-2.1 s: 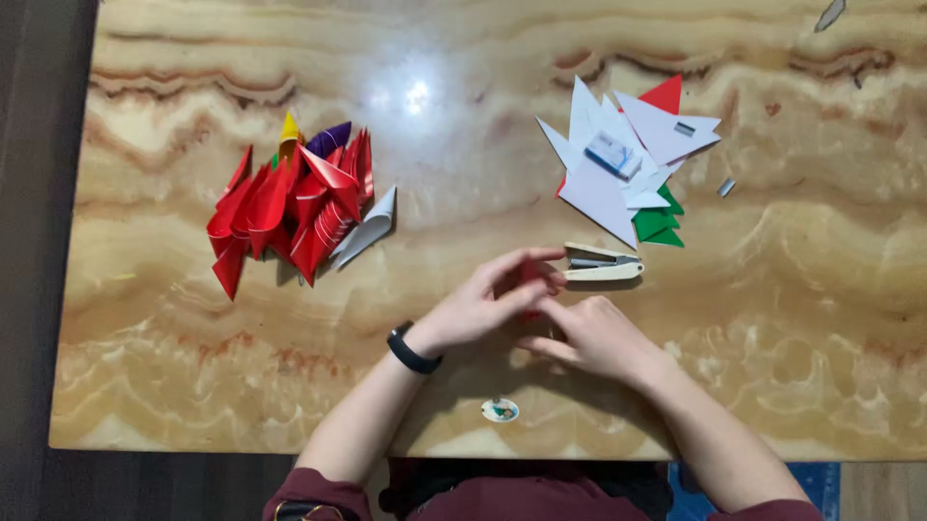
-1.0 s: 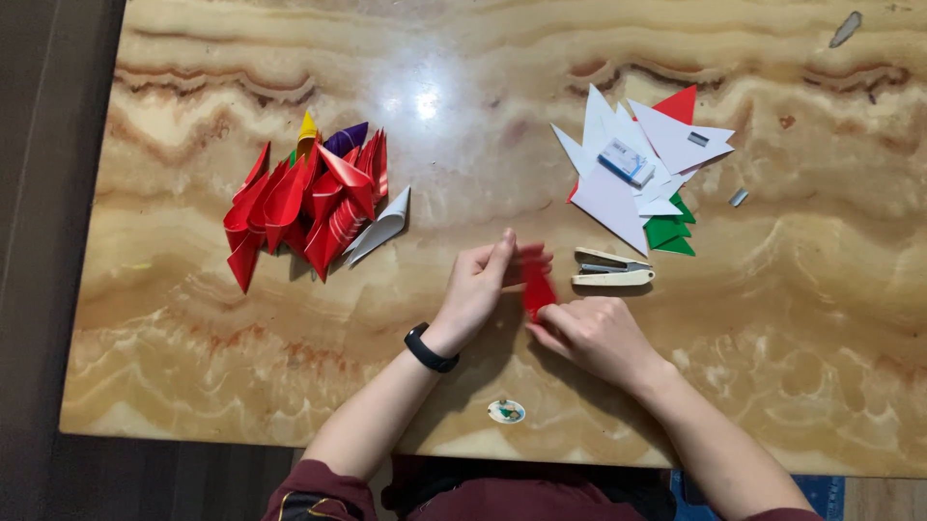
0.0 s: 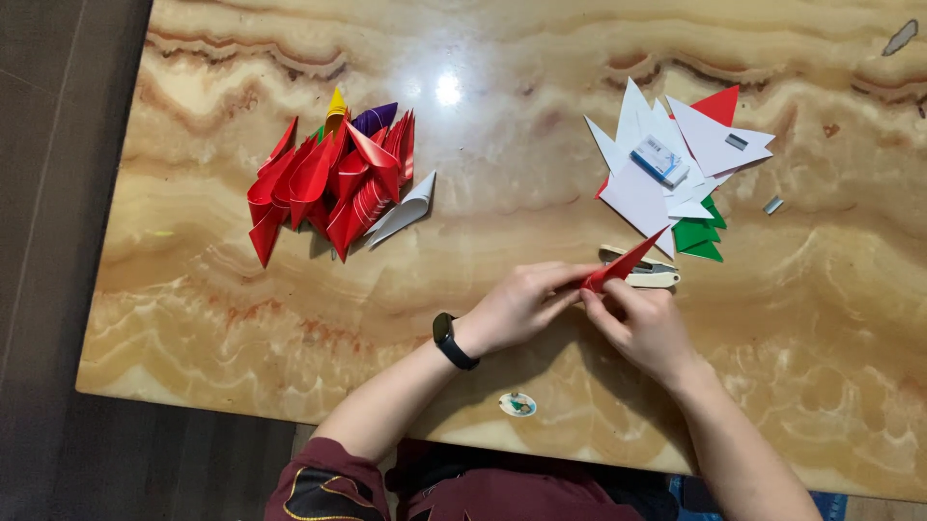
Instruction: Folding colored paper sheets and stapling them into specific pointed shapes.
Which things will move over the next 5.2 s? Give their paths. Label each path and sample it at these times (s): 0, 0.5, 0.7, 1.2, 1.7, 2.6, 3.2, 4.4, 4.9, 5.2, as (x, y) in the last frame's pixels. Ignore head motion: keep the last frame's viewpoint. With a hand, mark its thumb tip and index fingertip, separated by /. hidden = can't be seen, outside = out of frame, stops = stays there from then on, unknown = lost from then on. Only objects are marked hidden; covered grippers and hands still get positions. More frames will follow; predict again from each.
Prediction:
red folded paper cone: (623, 265) (614, 267) (557, 223) (222, 182) (261, 247) (312, 238) stops
red and white paper triangle: (636, 198) (636, 198) (636, 198) (636, 198) (636, 198) (636, 198) (660, 183) (577, 281) (587, 279) (593, 285)
left hand: (578, 294)/(602, 270) (584, 295)/(602, 267) (551, 265)/(559, 220) (243, 215)/(231, 194) (289, 285)/(277, 275) (570, 306)/(558, 307) (574, 304)/(560, 307) (569, 237)/(591, 236) (562, 238)/(583, 229) (561, 240)/(585, 233)
right hand: (586, 297)/(598, 302) (601, 297)/(600, 294) (631, 298)/(625, 275) (594, 306)/(581, 286) (577, 313)/(564, 299) (678, 183)/(684, 162) (676, 209)/(672, 185) (616, 261)/(607, 258) (625, 253)/(614, 249) (625, 248)/(614, 247)

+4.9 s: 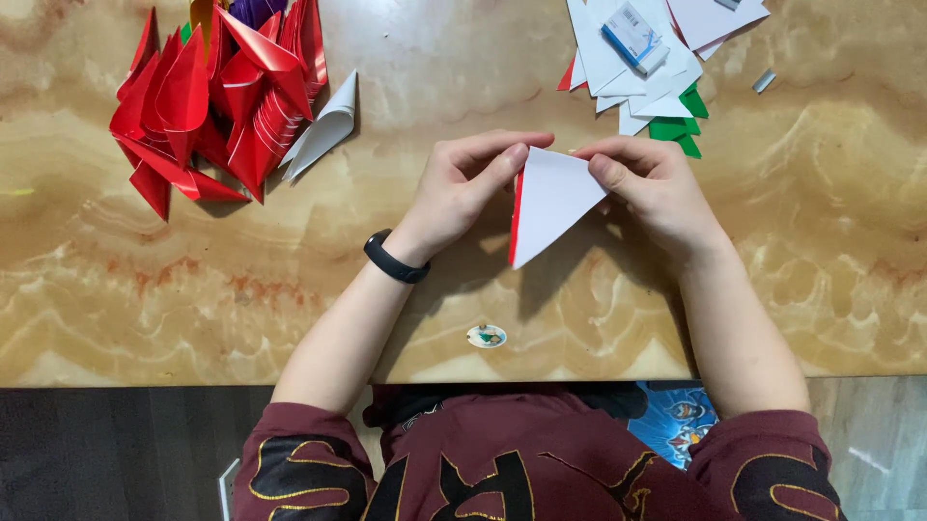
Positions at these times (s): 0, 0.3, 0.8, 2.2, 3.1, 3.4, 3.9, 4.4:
red and white paper triangle: (549, 198) (556, 206) (536, 172) (474, 131) (451, 106) (535, 152) (534, 215) (530, 194)
cream stapler: (595, 181) (595, 181) (595, 181) (595, 181) (588, 182) (659, 183) (681, 174) (681, 174)
blue and white staple box: (634, 38) (634, 38) (634, 38) hidden (613, 86) (613, 86) hidden hidden
left hand: (520, 153)/(545, 139) (519, 156)/(548, 145) (516, 154)/(514, 151) (448, 128)/(459, 100) (427, 92)/(426, 103) (516, 184)/(518, 173) (523, 261)/(523, 246) (522, 235)/(483, 210)

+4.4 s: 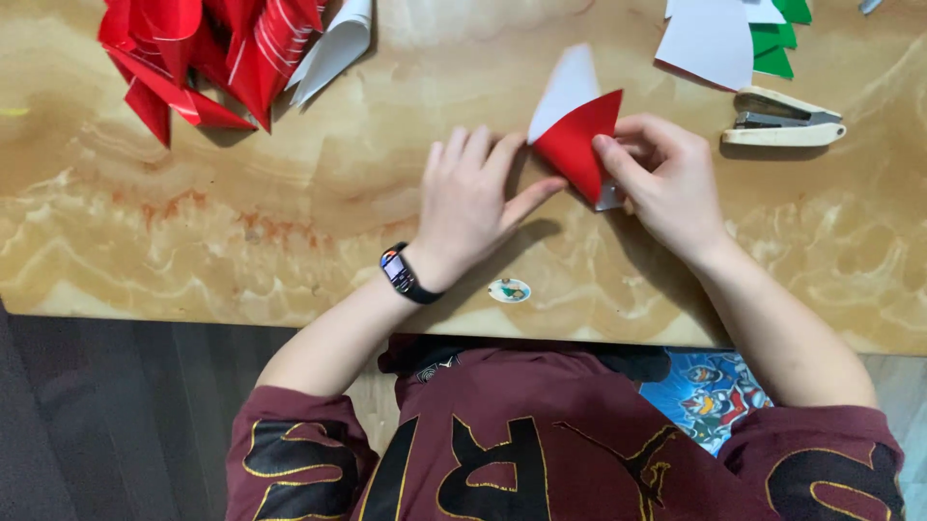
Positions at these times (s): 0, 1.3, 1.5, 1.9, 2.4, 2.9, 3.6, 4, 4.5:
red and white paper triangle: (578, 130) (582, 144) (587, 151) (584, 152) (612, 126) (598, 195) (595, 205) (581, 215) (585, 150)
left hand: (564, 182)/(520, 148) (591, 162)/(578, 155) (588, 167)/(576, 166) (589, 164)/(573, 165) (614, 200)/(596, 117) (587, 181)/(597, 178) (590, 182)/(596, 180) (591, 166)/(589, 135) (518, 112)/(526, 112)
right hand: (601, 148)/(600, 135) (620, 128)/(620, 146) (625, 124)/(630, 133) (629, 126)/(631, 130) (597, 168)/(630, 104) (606, 151)/(609, 144) (608, 154)/(609, 156) (589, 172)/(594, 171) (632, 163)/(635, 155)

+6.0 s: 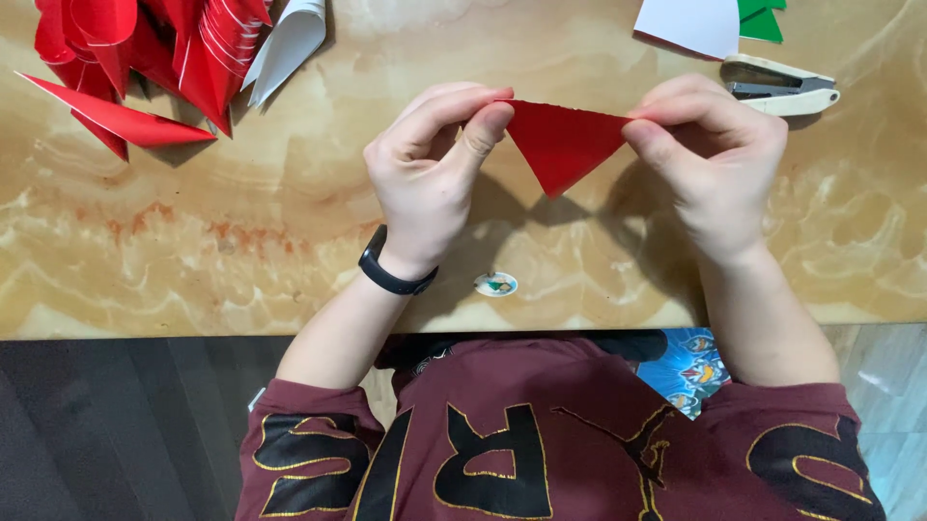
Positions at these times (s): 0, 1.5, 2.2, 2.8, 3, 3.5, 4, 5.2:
red and white paper triangle: (562, 142) (517, 129) (514, 126) (503, 143) (505, 150) (530, 156) (535, 160) (537, 164)
left hand: (508, 117)/(505, 100) (431, 90)/(419, 88) (535, 235)/(543, 168) (512, 210)/(520, 177) (520, 199)/(523, 183) (519, 167)/(517, 163) (518, 153)/(517, 149) (516, 154)/(514, 147)
right hand: (631, 133)/(638, 126) (648, 147)/(662, 109) (589, 197)/(579, 180) (561, 202)/(544, 176) (544, 190)/(548, 180) (567, 187)/(553, 155) (562, 203)/(566, 156) (574, 200)/(575, 156)

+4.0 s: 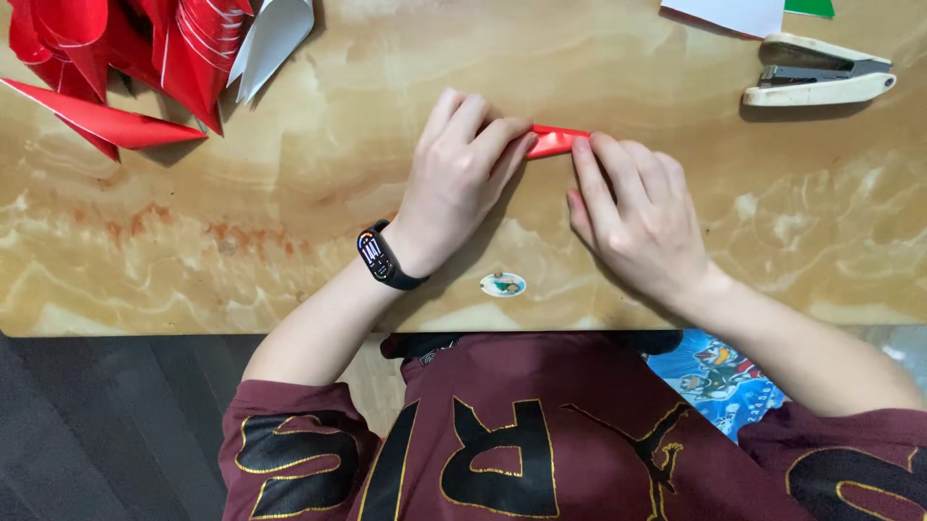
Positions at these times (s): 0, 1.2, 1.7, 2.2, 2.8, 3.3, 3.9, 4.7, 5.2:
red and white paper triangle: (547, 140) (549, 144) (551, 145) (550, 146) (509, 139) (515, 138) (488, 136) (483, 116) (503, 110)
left hand: (529, 133)/(527, 129) (526, 134)/(524, 127) (526, 136)/(525, 128) (529, 136)/(526, 129) (527, 195)/(531, 139) (534, 209)/(534, 137) (578, 230)/(555, 139) (528, 204)/(528, 129) (546, 112)/(550, 100)
right hand: (576, 186)/(582, 135) (590, 183)/(592, 136) (592, 182)/(592, 137) (620, 182)/(610, 141) (605, 189)/(607, 142) (555, 215)/(551, 149) (573, 195)/(571, 142) (587, 202)/(573, 158) (652, 121)/(643, 103)

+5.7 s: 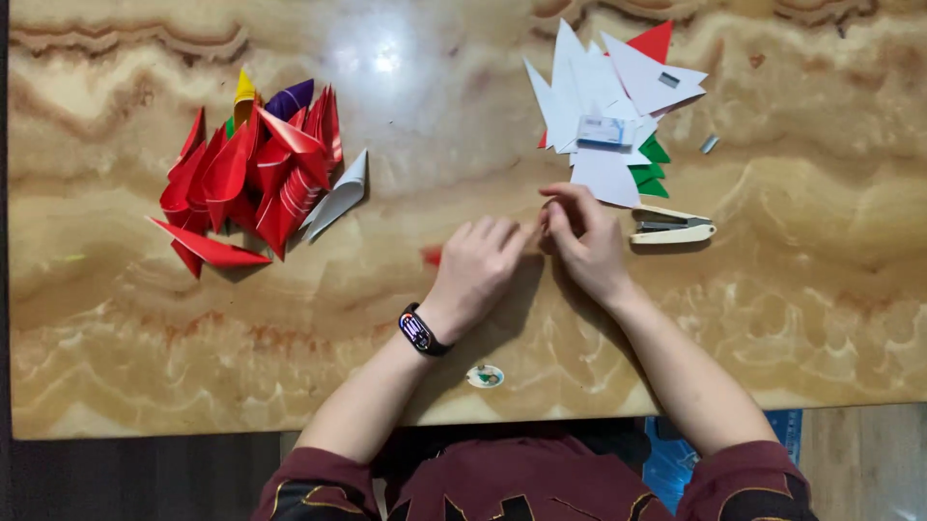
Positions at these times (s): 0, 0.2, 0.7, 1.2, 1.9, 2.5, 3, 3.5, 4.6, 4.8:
red and white paper triangle: (435, 256) (491, 223) (521, 243) (531, 225) (536, 210) (533, 229) (517, 203) (533, 211) (550, 242) (530, 232)
left hand: (520, 236)/(528, 226) (492, 196)/(482, 158) (510, 224)/(503, 184) (508, 220)/(512, 197) (505, 216)/(515, 189) (506, 214)/(516, 189) (485, 203)/(488, 186) (494, 213)/(500, 195) (522, 246)/(541, 240) (512, 231)/(520, 220)
right hand: (555, 207)/(542, 191) (530, 231)/(528, 189) (523, 237)/(508, 208) (531, 236)/(524, 201) (536, 217)/(540, 199) (546, 210)/(549, 200) (531, 238)/(527, 213) (527, 238)/(521, 227) (553, 222)/(542, 239) (550, 234)/(536, 227)

